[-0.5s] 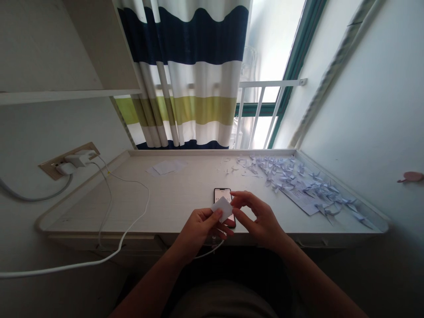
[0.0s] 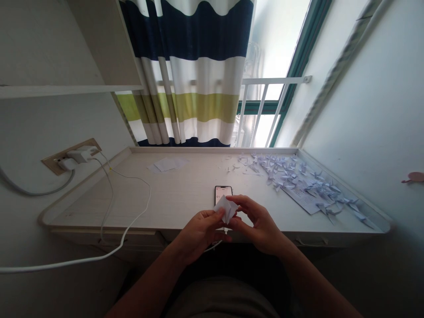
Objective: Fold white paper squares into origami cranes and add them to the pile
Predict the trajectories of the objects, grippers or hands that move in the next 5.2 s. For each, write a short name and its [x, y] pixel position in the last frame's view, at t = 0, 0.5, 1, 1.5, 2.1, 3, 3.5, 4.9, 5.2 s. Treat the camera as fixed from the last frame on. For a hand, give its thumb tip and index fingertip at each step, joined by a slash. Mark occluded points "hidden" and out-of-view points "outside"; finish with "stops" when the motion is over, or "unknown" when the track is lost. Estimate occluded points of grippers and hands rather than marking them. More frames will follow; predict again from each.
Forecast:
left hand: [225, 207]/[236, 217] [230, 210]/[235, 218] [231, 216]/[234, 228] [223, 213]/[227, 224] [225, 217]/[232, 218] [228, 221]/[235, 231] [224, 213]/[235, 224] [229, 216]/[238, 223] [230, 218]/[236, 224]
right hand: [230, 219]/[225, 199] [227, 215]/[227, 197] [230, 208]/[232, 216] [230, 218]/[223, 216] [224, 211]/[224, 212] [227, 212]/[227, 202] [231, 214]/[226, 207] [227, 212]/[228, 213] [227, 215]/[231, 208]

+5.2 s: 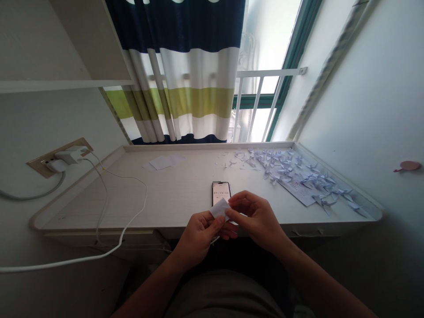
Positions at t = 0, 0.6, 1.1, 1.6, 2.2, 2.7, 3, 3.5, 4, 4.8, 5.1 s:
small folded white paper: [220, 210] [221, 212] [225, 221] [221, 220] [223, 227] [220, 227] [219, 223] [215, 221] [221, 225] [223, 223] [223, 222]
left hand: [227, 214]/[233, 219] [230, 216]/[235, 221] [232, 225]/[234, 239] [226, 224]/[226, 239] [225, 236]/[224, 247] [223, 229]/[226, 242] [223, 225]/[229, 239] [223, 221]/[228, 239] [218, 228]/[223, 235] [219, 225]/[225, 222] [221, 222]/[225, 216]
right hand: [224, 212]/[228, 204] [226, 211]/[225, 215] [225, 216]/[219, 213] [223, 214]/[212, 211] [223, 221]/[224, 228] [222, 227]/[221, 225] [219, 216]/[215, 216] [219, 215]/[207, 212] [222, 220]/[220, 222] [221, 214]/[220, 217] [222, 214]/[219, 216]

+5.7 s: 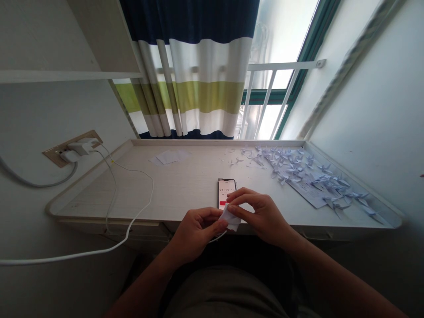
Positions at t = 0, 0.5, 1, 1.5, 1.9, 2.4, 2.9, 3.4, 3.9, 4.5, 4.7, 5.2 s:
small folded white paper: [231, 218] [229, 226] [229, 230] [223, 206] [221, 213] [221, 214] [220, 214] [221, 217] [218, 213] [223, 216] [222, 215] [223, 210]
left hand: [228, 223]/[232, 214] [226, 223]/[231, 218] [225, 227]/[229, 226] [222, 212]/[224, 210] [231, 222]/[233, 219] [227, 219]/[233, 224] [223, 214]/[229, 218] [231, 224]/[233, 230] [228, 219]/[232, 224] [218, 212]/[217, 210] [216, 211]/[217, 212] [223, 219]/[222, 222]
right hand: [229, 207]/[227, 208] [229, 218]/[221, 220] [230, 221]/[223, 230] [228, 212]/[226, 198] [225, 212]/[225, 209] [220, 211]/[225, 202] [223, 214]/[220, 209] [218, 212]/[219, 206] [221, 210]/[221, 217] stops

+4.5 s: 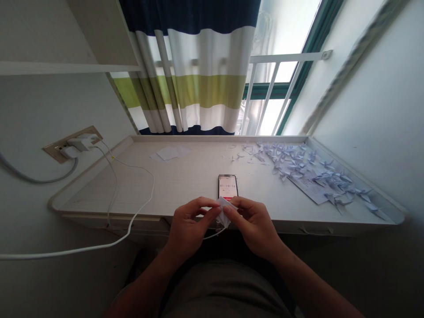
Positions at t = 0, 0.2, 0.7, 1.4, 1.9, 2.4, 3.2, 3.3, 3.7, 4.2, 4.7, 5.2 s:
small folded white paper: [224, 212] [223, 211] [225, 206] [222, 199] [224, 197] [224, 197] [222, 164] stops
left hand: [219, 208]/[219, 206] [217, 207]/[218, 208] [224, 215]/[223, 218] [224, 204]/[216, 204] [223, 200]/[218, 200] [221, 194]/[214, 192] [223, 161]/[221, 159] [222, 160]/[221, 159] [220, 166]/[220, 167] [220, 167]/[220, 168] stops
right hand: [222, 206]/[223, 215] [221, 206]/[221, 213] [222, 206]/[221, 213] [219, 212]/[217, 205] [224, 207]/[224, 198] [220, 207]/[224, 201] [223, 162]/[222, 160] [223, 159]/[221, 158] [223, 165]/[221, 167] [222, 165]/[225, 169] [225, 163]/[222, 166] [225, 166]/[223, 164]

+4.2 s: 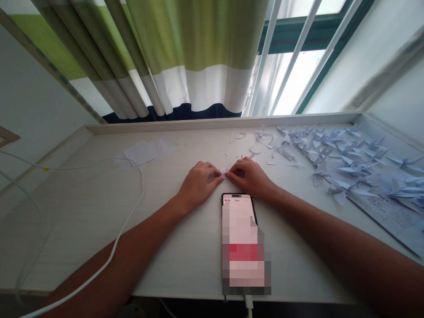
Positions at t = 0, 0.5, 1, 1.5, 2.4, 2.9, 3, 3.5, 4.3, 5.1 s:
small folded white paper: [224, 174] [226, 175] [226, 173] [226, 167] [230, 166] [228, 165] [228, 166] [233, 165] stops
left hand: [222, 178]/[223, 177] [224, 178]/[225, 182] [224, 178]/[225, 182] [231, 173]/[226, 174] [233, 163]/[237, 174] [234, 165]/[235, 174] [234, 165]/[236, 175] [238, 170]/[241, 178] [236, 163]/[239, 173] [238, 169]/[242, 176]
right hand: [226, 173]/[230, 179] [231, 170]/[225, 174] [230, 174]/[227, 169] [230, 169]/[228, 163] [233, 164]/[229, 157] [232, 164]/[229, 157] [232, 164]/[229, 157] [229, 168]/[229, 172] [239, 163]/[233, 167] [235, 161]/[232, 170]

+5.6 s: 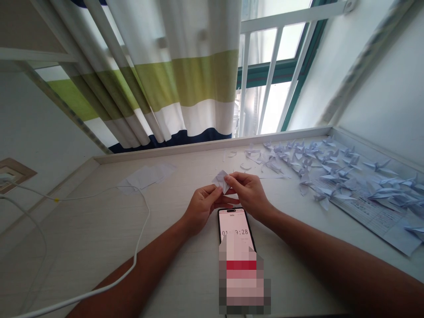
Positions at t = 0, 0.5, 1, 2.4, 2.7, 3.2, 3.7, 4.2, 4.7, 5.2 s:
small folded white paper: [221, 181] [221, 182] [223, 183] [220, 181] [218, 179] [220, 180] [220, 179] [219, 177] [219, 179] [228, 194]
left hand: [225, 184]/[233, 189] [228, 187]/[230, 193] [230, 190]/[232, 191] [218, 182]/[222, 185] [218, 180]/[220, 181] [224, 184]/[226, 185] [224, 184]/[224, 185] [224, 183]/[226, 186] [229, 185]/[227, 189] [233, 200]/[229, 206]
right hand: [222, 176]/[223, 184] [223, 178]/[224, 186] [221, 180]/[223, 187] [227, 188]/[215, 182] [225, 186]/[219, 184] [224, 180]/[225, 182] [224, 178]/[228, 171] [219, 183]/[221, 186] [223, 176]/[224, 188] [223, 189]/[218, 184]

